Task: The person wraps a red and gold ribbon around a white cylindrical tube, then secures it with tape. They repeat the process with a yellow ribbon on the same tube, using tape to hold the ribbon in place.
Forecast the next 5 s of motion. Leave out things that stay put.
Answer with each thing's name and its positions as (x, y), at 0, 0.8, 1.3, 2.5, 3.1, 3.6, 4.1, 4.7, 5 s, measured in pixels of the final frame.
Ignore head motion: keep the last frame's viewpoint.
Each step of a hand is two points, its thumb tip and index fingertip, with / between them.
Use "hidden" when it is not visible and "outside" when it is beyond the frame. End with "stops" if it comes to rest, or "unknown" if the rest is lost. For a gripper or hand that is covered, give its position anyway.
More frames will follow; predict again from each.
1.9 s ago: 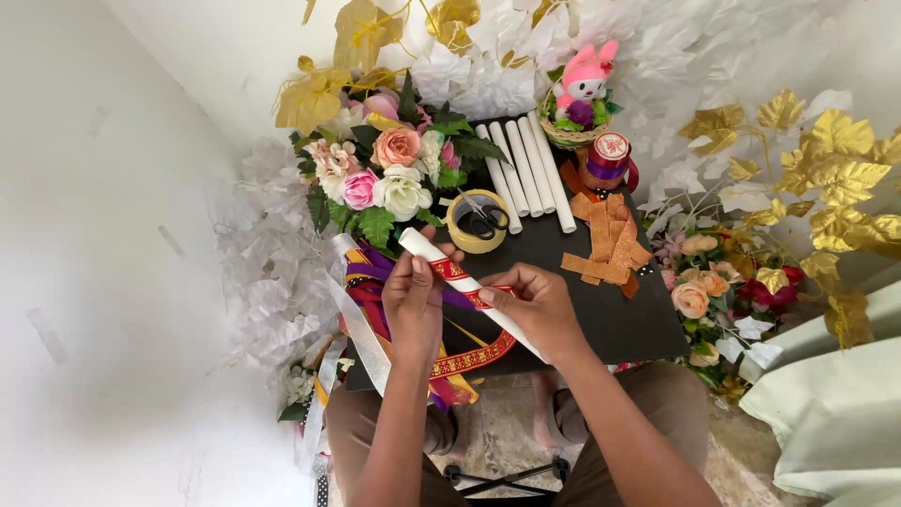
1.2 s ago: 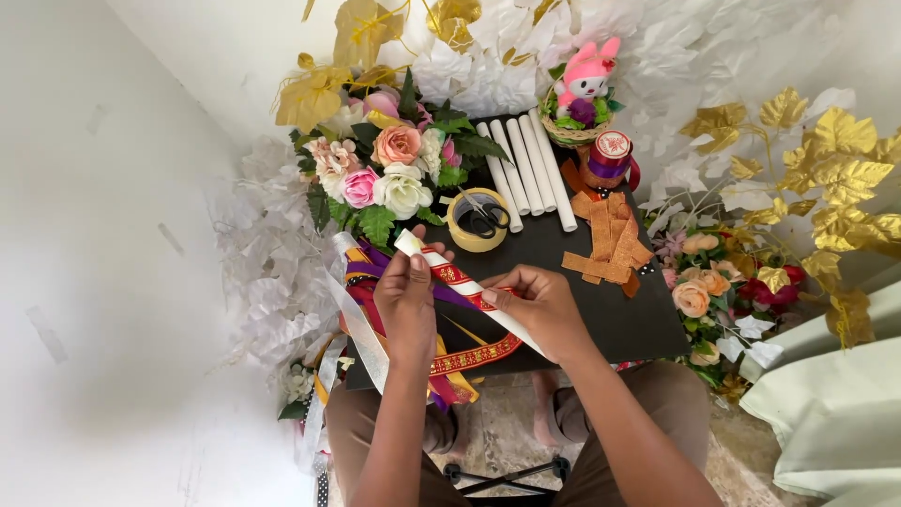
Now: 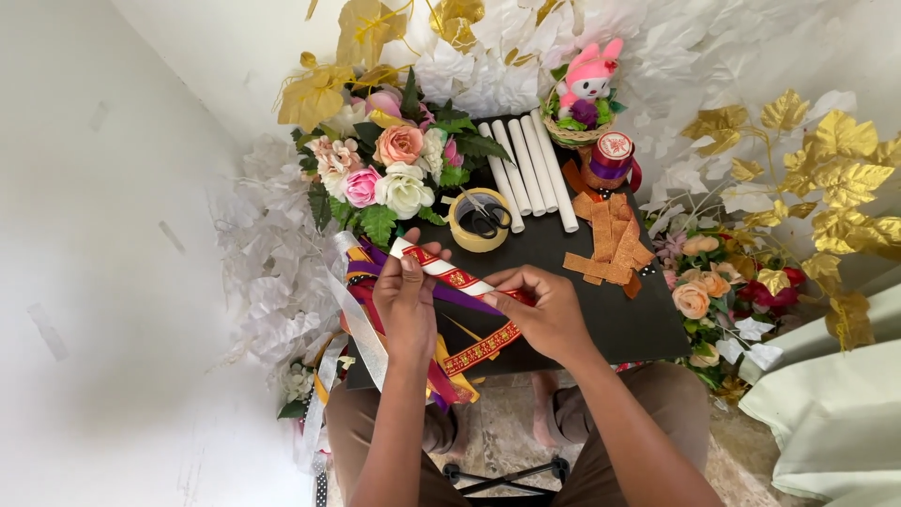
white cylindrical tube: (472, 287) (470, 282) (471, 283) (469, 281) (467, 279) (469, 275) (464, 272) stops
red and gold patterned ribbon: (481, 293) (478, 288) (473, 283) (472, 281) stops
left hand: (407, 256)/(417, 232) (411, 252)/(422, 229) (404, 252)/(406, 220) (395, 251)/(413, 229) (411, 247)/(422, 226) (442, 257)/(444, 236) (442, 259)/(455, 243) (463, 269)/(459, 241) (463, 268)/(454, 235)
right hand: (486, 298)/(492, 296) (495, 300)/(502, 297) (498, 299)/(505, 297) (501, 296)/(508, 296) (501, 293)/(509, 295) (503, 290)/(510, 291) stops

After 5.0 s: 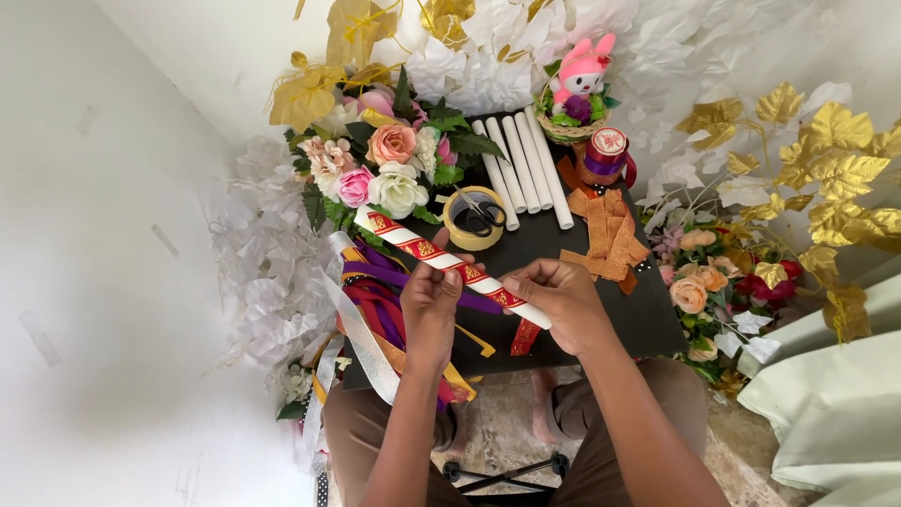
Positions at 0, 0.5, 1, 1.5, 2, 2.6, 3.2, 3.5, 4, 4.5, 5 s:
white cylindrical tube: (453, 269) (451, 266) (446, 262) (448, 262) (455, 264) (466, 270) (463, 268) (464, 275) (475, 284) (487, 294) (500, 308)
red and gold patterned ribbon: (466, 275) (459, 270) (463, 270) (462, 272) (461, 268) (477, 281) (464, 268) (463, 274) (470, 280) (481, 290) (497, 307)
left hand: (456, 268)/(447, 234) (468, 273)/(459, 243) (470, 270)/(458, 234) (479, 279)/(463, 242) (461, 272)/(454, 236) (438, 257)/(442, 224) (422, 256)/(418, 227) (415, 249)/(411, 224) (441, 250)/(439, 230) (422, 247)/(425, 219) (447, 256)/(442, 234)
right hand: (498, 284)/(504, 288) (496, 283)/(507, 286) (500, 281)/(509, 285) (498, 286)/(509, 294) (513, 295)/(523, 296) (516, 293)/(520, 308) (517, 302)/(529, 303) (515, 310)/(529, 299) (477, 289)/(471, 271) (482, 300)/(475, 284) (471, 279)/(461, 269)

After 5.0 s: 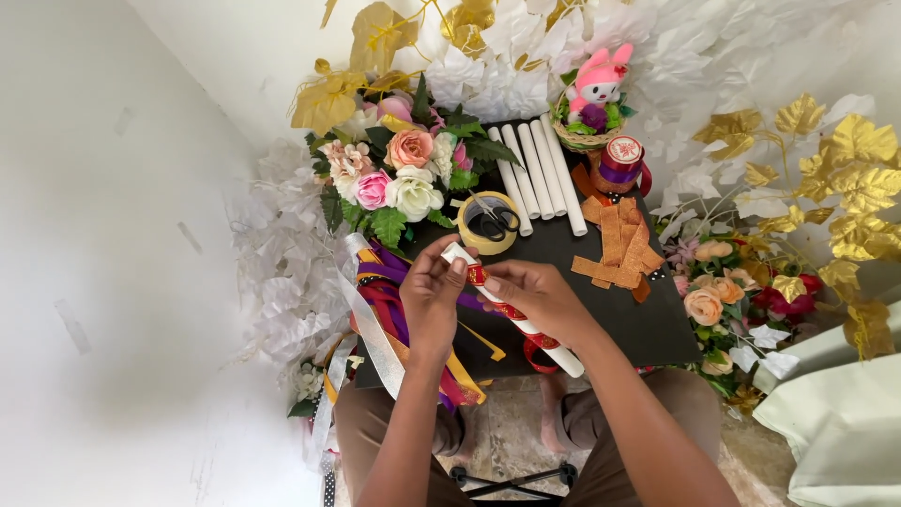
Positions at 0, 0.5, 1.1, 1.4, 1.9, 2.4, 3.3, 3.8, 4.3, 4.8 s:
white cylindrical tube: (512, 311) (515, 313) (517, 318) (521, 328) (520, 336) (523, 353) (511, 333) (506, 320) (511, 327) (511, 337)
red and gold patterned ribbon: (510, 310) (512, 310) (514, 317) (519, 325) (516, 332) (518, 345) (508, 327) (477, 287) (502, 316) (498, 323)
left hand: (462, 258)/(457, 236) (462, 260)/(464, 235) (469, 266)/(471, 249) (468, 271)/(480, 255) (464, 273)/(475, 256) (460, 281)/(476, 261) (455, 266)/(465, 242) (454, 263)/(464, 247) (452, 262)/(465, 247) (446, 265)/(463, 248)
right hand: (485, 282)/(475, 272) (488, 275)/(485, 271) (483, 273)/(472, 274) (483, 276)/(476, 294) (480, 281)/(485, 299) (479, 292)/(483, 304) (481, 329)/(474, 280) (483, 316)/(481, 283) (489, 312)/(481, 287) (487, 319)/(481, 296)

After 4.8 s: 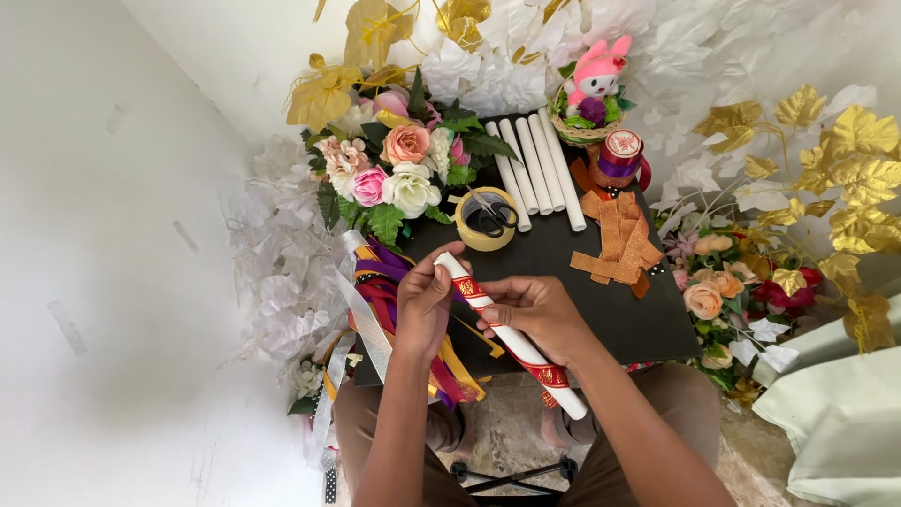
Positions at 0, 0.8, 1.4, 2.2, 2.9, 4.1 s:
white cylindrical tube: (510, 334) (509, 327) (498, 296) (497, 300) (497, 302) (490, 297)
red and gold patterned ribbon: (497, 320) (502, 318) (502, 299) (497, 300) (490, 295) (486, 294)
left hand: (444, 262)/(461, 245) (431, 256)/(447, 228) (481, 270)/(485, 264) (483, 278)/(475, 260) (471, 271)/(468, 253) (424, 246)/(430, 225)
right hand: (486, 316)/(479, 292) (484, 308)/(479, 284) (478, 301)/(484, 267) (478, 306)/(482, 279) (492, 317)/(500, 299) (488, 313)/(494, 294)

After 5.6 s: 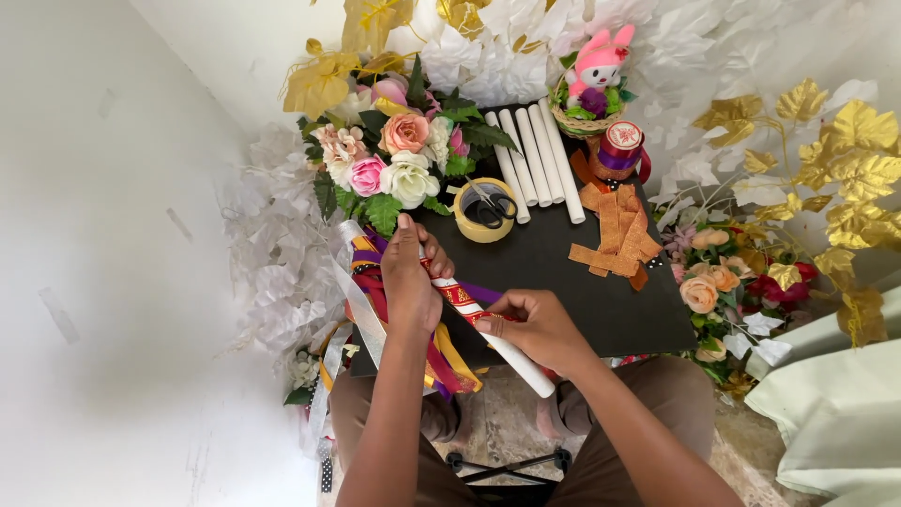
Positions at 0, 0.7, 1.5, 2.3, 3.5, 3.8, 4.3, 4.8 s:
white cylindrical tube: (477, 317) (480, 312) (480, 312) (479, 310) (494, 279) stops
red and gold patterned ribbon: (472, 311) (480, 312) (474, 307) (471, 303) (491, 275) stops
left hand: (398, 217)/(425, 238) (395, 211)/(421, 232) (378, 216)/(412, 235) (382, 215)/(410, 232) (479, 255)/(486, 241) (475, 255)/(482, 240) (476, 254)/(476, 237) (488, 263)/(484, 246)
right hand: (476, 325)/(481, 318) (485, 310)/(500, 315) (487, 319)/(503, 321) (487, 319)/(502, 319) (506, 292)/(517, 294) stops

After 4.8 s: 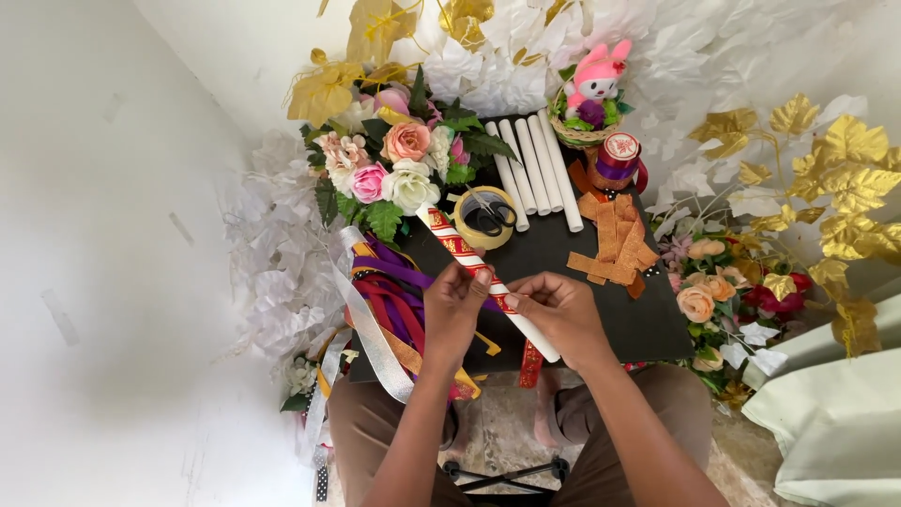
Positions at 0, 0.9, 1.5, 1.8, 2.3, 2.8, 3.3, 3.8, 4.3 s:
white cylindrical tube: (487, 282) (486, 281) (482, 279) (481, 277) (475, 274) (472, 274) stops
left hand: (487, 270)/(483, 253) (482, 269)/(488, 252) (485, 270)/(484, 248) (483, 268)/(482, 244) (471, 268)/(469, 239) (475, 268)/(474, 243) (484, 270)/(483, 249) (489, 274)/(488, 249) (487, 275)/(482, 244)

